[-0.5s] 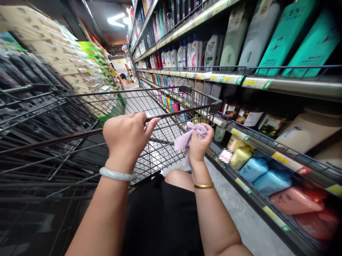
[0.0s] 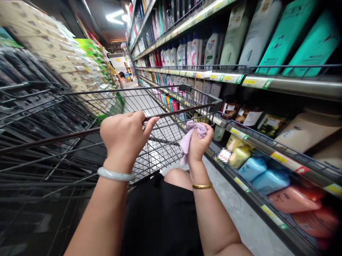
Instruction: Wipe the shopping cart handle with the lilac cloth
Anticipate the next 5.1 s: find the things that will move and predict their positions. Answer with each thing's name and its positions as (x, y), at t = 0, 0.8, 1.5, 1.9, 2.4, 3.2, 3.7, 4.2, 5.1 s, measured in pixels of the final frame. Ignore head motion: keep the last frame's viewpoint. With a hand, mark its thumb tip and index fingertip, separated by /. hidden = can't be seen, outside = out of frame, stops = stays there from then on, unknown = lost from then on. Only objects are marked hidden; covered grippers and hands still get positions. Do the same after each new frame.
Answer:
lilac cloth: (192, 135) (173, 139) (179, 136) (182, 130) (169, 134) (161, 145) (131, 105) (102, 119) (125, 143)
black wire shopping cart: (150, 135) (150, 135) (150, 136) (145, 136) (145, 138) (139, 134) (145, 127) (145, 129) (145, 136)
left hand: (157, 119)/(141, 128) (156, 120)/(140, 128) (158, 120)/(142, 128) (157, 120)/(140, 129) (156, 120)/(141, 129) (165, 145)/(157, 114) (142, 115)/(145, 92) (123, 124)/(121, 106) (135, 145)/(133, 134)
right hand: (193, 131)/(197, 126) (177, 134)/(178, 129) (179, 133)/(179, 127) (176, 129)/(179, 123) (165, 136)/(166, 129) (168, 130)/(171, 122) (176, 119)/(170, 109) (167, 117)/(162, 111) (168, 119)/(164, 114)

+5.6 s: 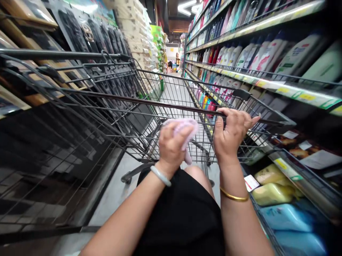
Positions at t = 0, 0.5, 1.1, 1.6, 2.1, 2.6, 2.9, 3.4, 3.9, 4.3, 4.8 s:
lilac cloth: (184, 132) (184, 143) (161, 139) (151, 138) (128, 135) (121, 138) (89, 115) (135, 139) (165, 147) (186, 154) (205, 148)
black wire shopping cart: (166, 121) (161, 123) (157, 119) (156, 120) (150, 120) (148, 120) (145, 119) (143, 120) (152, 117) (156, 117) (163, 118)
left hand: (189, 139)/(194, 131) (183, 143)/(192, 137) (157, 136)/(160, 124) (147, 137)/(149, 124) (125, 137)/(124, 124) (116, 139)/(115, 126) (89, 120)/(77, 103) (134, 142)/(133, 131) (162, 149)/(169, 140) (181, 155)/(190, 147) (208, 154)/(209, 150)
right hand: (220, 119)/(218, 112) (215, 116)/(216, 114) (151, 103)/(170, 110) (151, 103)/(171, 111) (151, 102)/(172, 111) (148, 102)/(166, 112) (131, 107)/(146, 108) (158, 110)/(167, 108) (195, 116)/(202, 111) stops

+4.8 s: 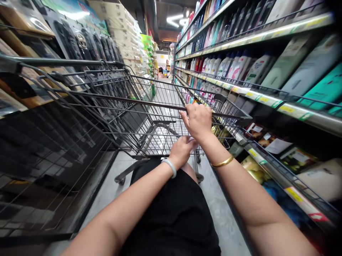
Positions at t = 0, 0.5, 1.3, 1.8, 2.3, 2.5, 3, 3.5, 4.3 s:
lilac cloth: (191, 141) (190, 134) (186, 121) (189, 114) (167, 109) (166, 111) (153, 105) (107, 104) (107, 94)
black wire shopping cart: (155, 115) (158, 114) (157, 115) (157, 114) (159, 112) (158, 114) (153, 110) (148, 113) (153, 106)
right hand: (181, 112)/(186, 110) (182, 111)/(185, 109) (196, 108)/(197, 113) (196, 108)/(197, 114) (192, 109)/(197, 116) (192, 107)/(198, 115) (188, 97)/(190, 104) (157, 99)/(163, 107) (93, 108)/(104, 69)

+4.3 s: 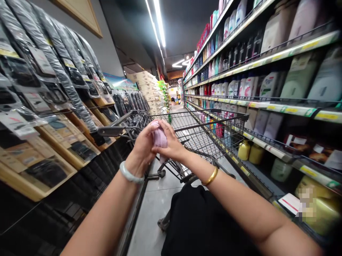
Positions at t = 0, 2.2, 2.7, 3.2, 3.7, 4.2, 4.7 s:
lilac cloth: (159, 137) (205, 139) (220, 144) (225, 141) (250, 125) (232, 99) (228, 99)
black wire shopping cart: (190, 139) (203, 126) (207, 126) (211, 125) (216, 124) (200, 128) (191, 144)
right hand: (152, 148)/(156, 122) (203, 137)/(208, 133) (217, 138)/(219, 134) (223, 139)/(227, 137) (251, 120)/(256, 116) (227, 103)/(226, 98) (230, 103)/(227, 96)

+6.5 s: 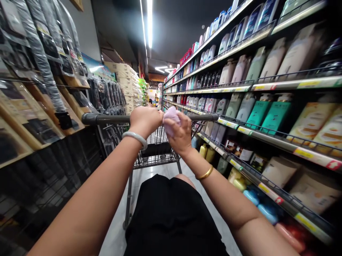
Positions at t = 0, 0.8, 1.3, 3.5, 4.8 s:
lilac cloth: (171, 119) (175, 115) (153, 113) (158, 121) (159, 115)
left hand: (160, 113)/(154, 120) (130, 107)/(120, 117) (125, 110)/(117, 120) (126, 109)/(115, 116) (124, 110)/(115, 120)
right hand: (174, 128)/(171, 120) (176, 118)/(173, 113) (157, 116)/(153, 109) (152, 116)/(156, 113) (163, 119)/(157, 114)

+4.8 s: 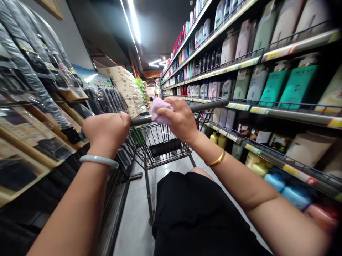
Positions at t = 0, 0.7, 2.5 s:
lilac cloth: (161, 111) (175, 111) (181, 114)
black wire shopping cart: (160, 139) (165, 136) (196, 117)
left hand: (122, 113)/(117, 126) (129, 112)/(121, 124) (176, 103)/(172, 109)
right hand: (165, 115)/(158, 111) (175, 118)/(170, 113) (178, 120)/(181, 114)

